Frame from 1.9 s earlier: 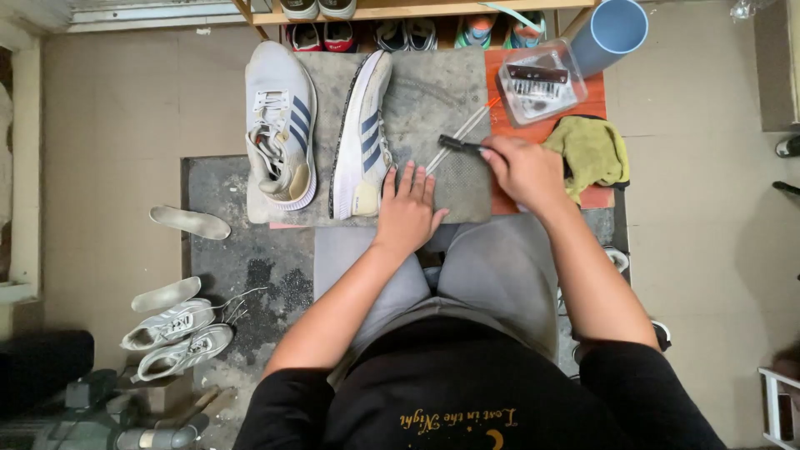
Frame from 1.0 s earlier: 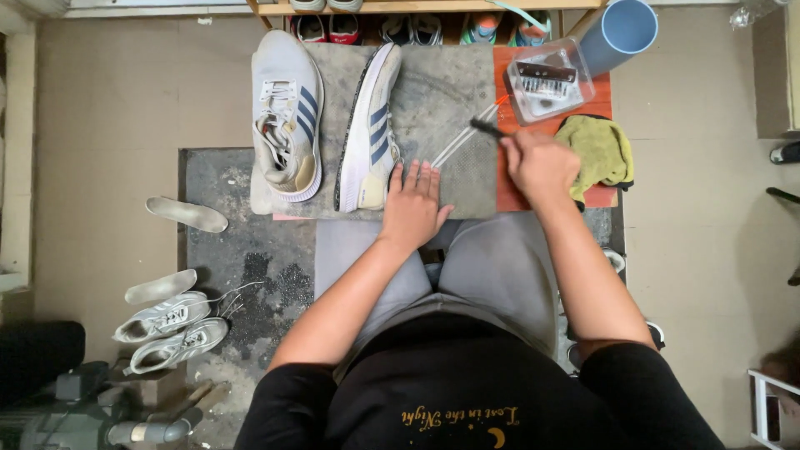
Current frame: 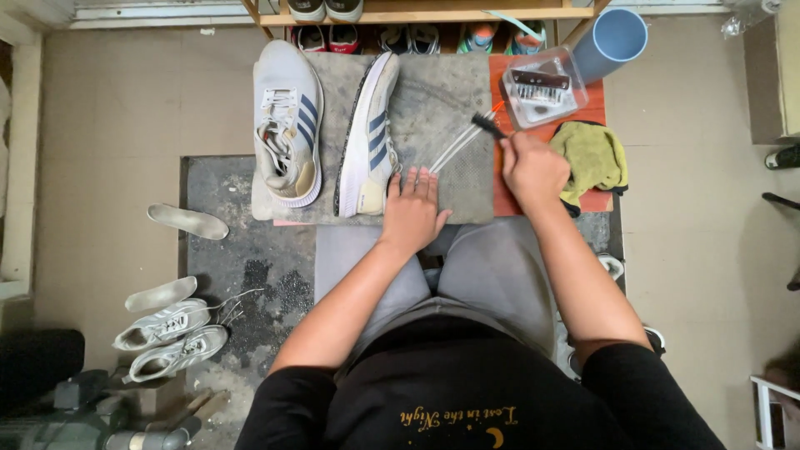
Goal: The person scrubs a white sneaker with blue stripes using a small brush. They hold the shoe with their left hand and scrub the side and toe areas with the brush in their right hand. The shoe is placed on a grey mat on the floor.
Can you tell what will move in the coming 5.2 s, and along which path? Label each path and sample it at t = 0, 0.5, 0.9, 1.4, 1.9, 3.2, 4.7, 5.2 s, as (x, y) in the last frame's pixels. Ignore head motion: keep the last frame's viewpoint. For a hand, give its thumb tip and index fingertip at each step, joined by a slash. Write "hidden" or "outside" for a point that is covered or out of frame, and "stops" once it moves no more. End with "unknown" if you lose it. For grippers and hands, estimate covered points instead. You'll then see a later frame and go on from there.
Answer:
small black brush: (498, 132) (497, 135) (506, 130) (457, 169) (498, 136) (481, 148) (496, 137) (457, 170)
right hand: (504, 144)/(514, 148) (497, 150)/(507, 155) (514, 141)/(522, 145) (468, 178)/(474, 180) (507, 148)/(515, 152) (489, 155)/(502, 158) (509, 139)/(515, 134) (468, 167)/(471, 162)

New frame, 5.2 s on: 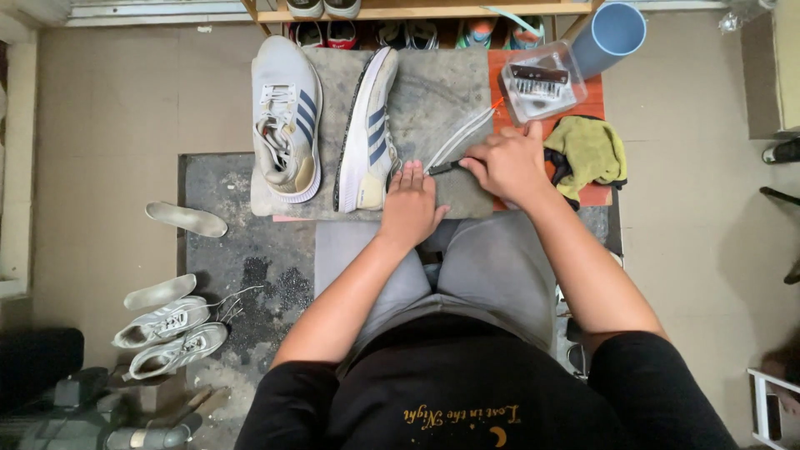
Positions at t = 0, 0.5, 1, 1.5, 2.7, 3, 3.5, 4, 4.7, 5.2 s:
small black brush: (456, 165) (490, 133) (469, 152) (468, 157) (497, 134) (499, 127) (477, 136) (455, 157) (513, 151) (510, 152)
left hand: (447, 209)/(426, 178) (447, 210)/(426, 179) (447, 209)/(426, 179) (447, 209)/(426, 178) (447, 209)/(426, 178) (446, 209)/(425, 178) (446, 209)/(426, 175) (435, 195)/(430, 177) (419, 176)/(417, 178) (458, 159)/(457, 168)
right hand: (467, 162)/(470, 156) (501, 132)/(509, 128) (480, 152)/(485, 147) (477, 158)/(482, 155) (504, 142)/(512, 143) (504, 134)/(517, 139) (484, 145)/(488, 137) (461, 165)/(464, 155) (522, 165)/(527, 159) (502, 162)/(494, 174)

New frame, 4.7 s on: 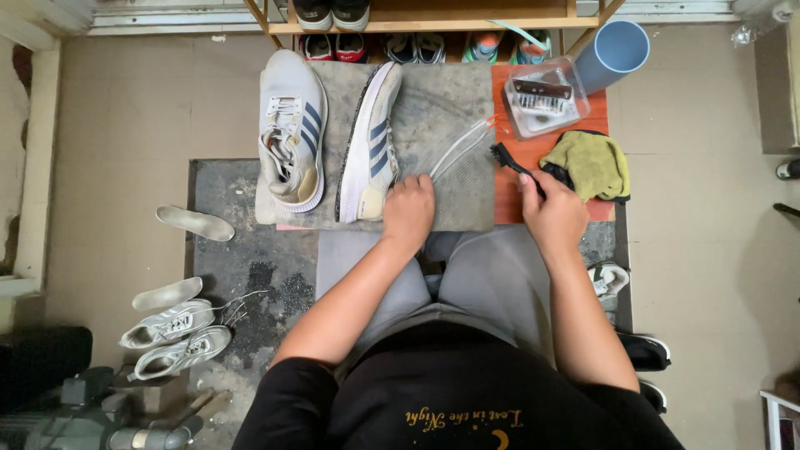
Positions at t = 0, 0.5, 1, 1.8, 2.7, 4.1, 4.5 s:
small black brush: (515, 166) (511, 167) (506, 75) (461, 83) (451, 179) (480, 139) (448, 176)
white shoelace with orange tips: (456, 150) (468, 144) (462, 132) (454, 144) (454, 145) (449, 155) (455, 148)
left hand: (421, 188)/(419, 190) (459, 173)/(459, 182) (440, 157)/(447, 168) (418, 186)/(424, 186) (458, 237)/(434, 188) (449, 244)/(434, 189) (448, 243)/(433, 187)
right hand: (523, 180)/(529, 174) (503, 176)/(495, 188) (471, 92)/(467, 93) (474, 97)/(475, 86) (458, 183)/(465, 184) (488, 144)/(500, 144) (456, 176)/(467, 176)

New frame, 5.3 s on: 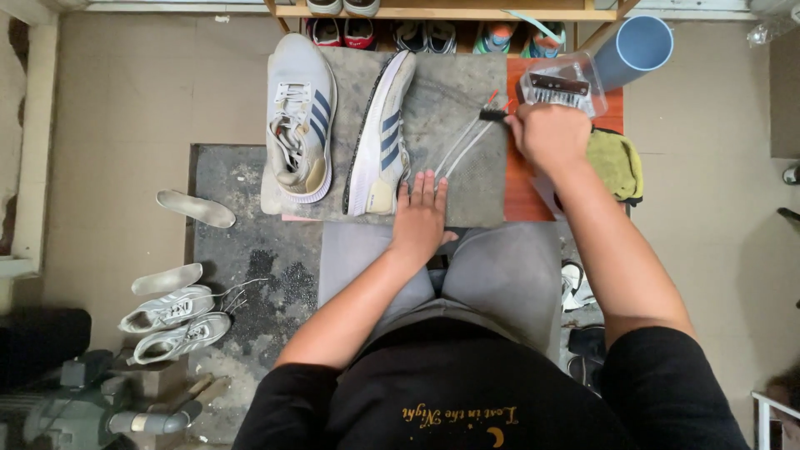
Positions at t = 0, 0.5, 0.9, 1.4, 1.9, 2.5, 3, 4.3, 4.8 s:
small black brush: (505, 116) (475, 144) (500, 122) (485, 135) (471, 156) (473, 148) (478, 125) (488, 127) (461, 154)
right hand: (514, 123)/(524, 123) (483, 149)/(497, 151) (503, 126)/(518, 133) (485, 140)/(500, 146) (479, 160)/(489, 163) (478, 151)/(492, 158) (482, 127)/(498, 133) (493, 130)/(509, 136) (464, 155)/(476, 157)

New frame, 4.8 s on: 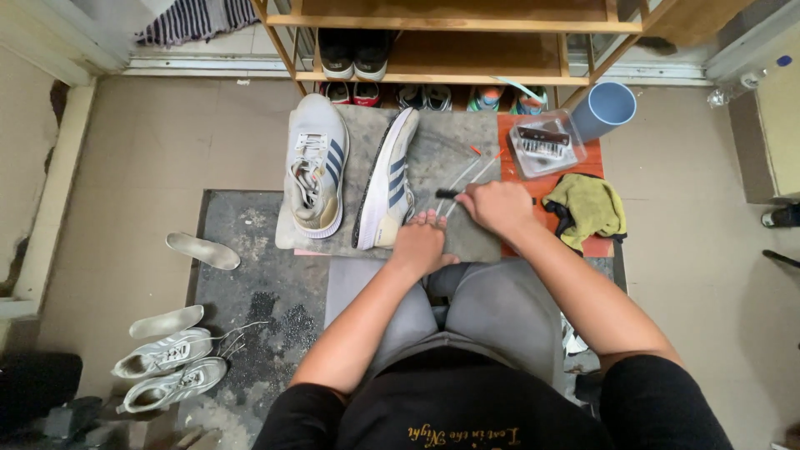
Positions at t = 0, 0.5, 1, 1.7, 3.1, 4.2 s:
small black brush: (459, 196) (485, 177) (465, 207) (458, 219) (467, 212) (490, 191)
right hand: (462, 197)/(473, 200) (487, 182)/(501, 187) (468, 211)/(477, 213) (463, 223)/(474, 227) (469, 214)/(479, 218) (491, 196)/(503, 203)

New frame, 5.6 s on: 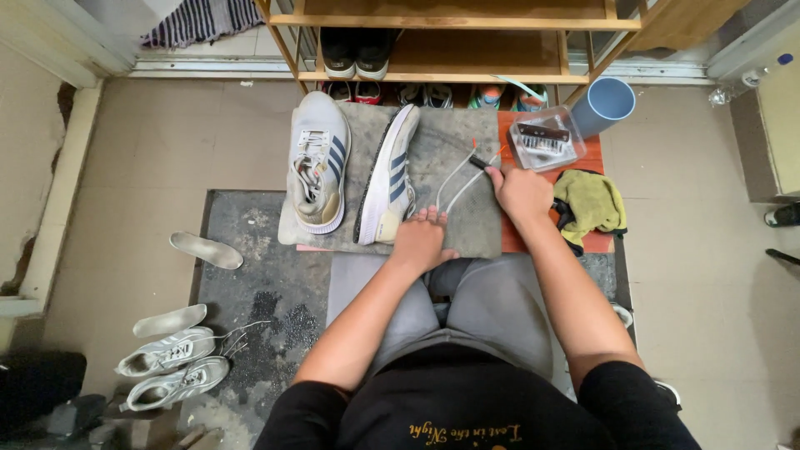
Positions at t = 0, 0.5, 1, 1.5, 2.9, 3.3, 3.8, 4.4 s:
small black brush: (488, 169) (450, 193) (489, 159) (468, 178) (504, 203) (504, 198) (470, 196) (483, 132)
white shoelace with orange tips: (455, 185) (459, 179) (457, 183) (454, 184) (471, 197) (468, 193) (458, 204) (455, 181)
left hand: (454, 254)/(443, 216) (454, 255)/(443, 216) (454, 255)/(443, 217) (454, 254)/(443, 216) (465, 196)/(471, 178) (463, 224)/(462, 184) (453, 222)/(442, 222) (451, 210)/(443, 216)
right hand: (490, 172)/(501, 177) (449, 195)/(460, 198) (490, 164)/(503, 171) (466, 180)/(478, 186) (510, 208)/(506, 217) (510, 204)/(503, 212) (451, 206)/(456, 198) (463, 155)/(463, 144)

